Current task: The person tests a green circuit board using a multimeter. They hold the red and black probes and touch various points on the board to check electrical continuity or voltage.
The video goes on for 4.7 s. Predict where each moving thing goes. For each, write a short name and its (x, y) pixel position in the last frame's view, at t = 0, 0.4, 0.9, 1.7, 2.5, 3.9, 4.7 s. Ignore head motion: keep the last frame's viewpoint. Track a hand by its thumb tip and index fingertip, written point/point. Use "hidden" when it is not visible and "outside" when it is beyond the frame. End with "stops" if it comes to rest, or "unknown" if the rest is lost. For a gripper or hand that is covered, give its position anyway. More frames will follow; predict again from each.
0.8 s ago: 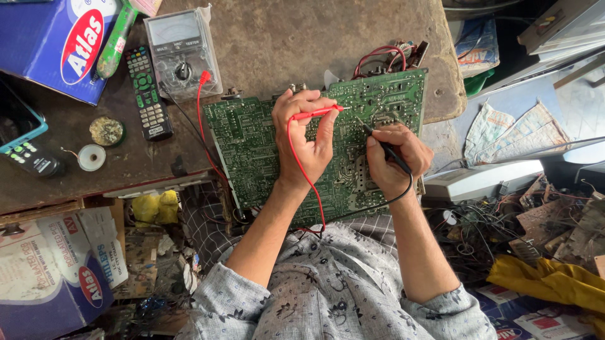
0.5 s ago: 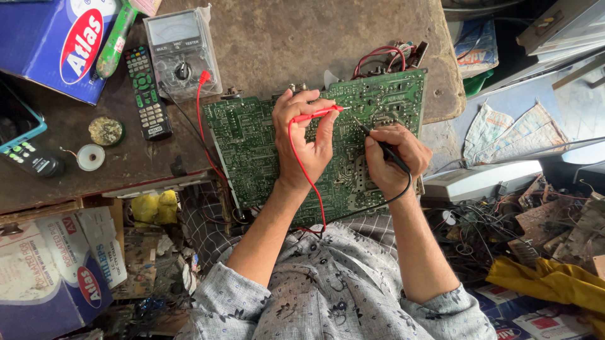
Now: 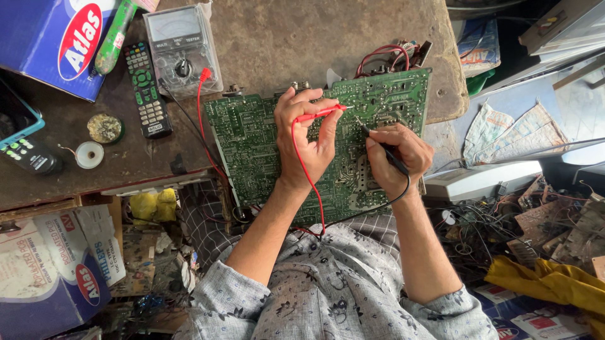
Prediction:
left hand: (338, 109)/(320, 102) (338, 108)/(320, 101) (334, 118)/(326, 110) (341, 114)/(327, 106) (342, 112)/(326, 104) (340, 115)/(329, 102) (343, 116)/(336, 103)
right hand: (371, 134)/(375, 130) (366, 137)/(370, 134) (378, 126)/(385, 118) (369, 125)/(379, 125) (366, 128)/(373, 124) (359, 127)/(372, 130) (360, 130)/(372, 135)

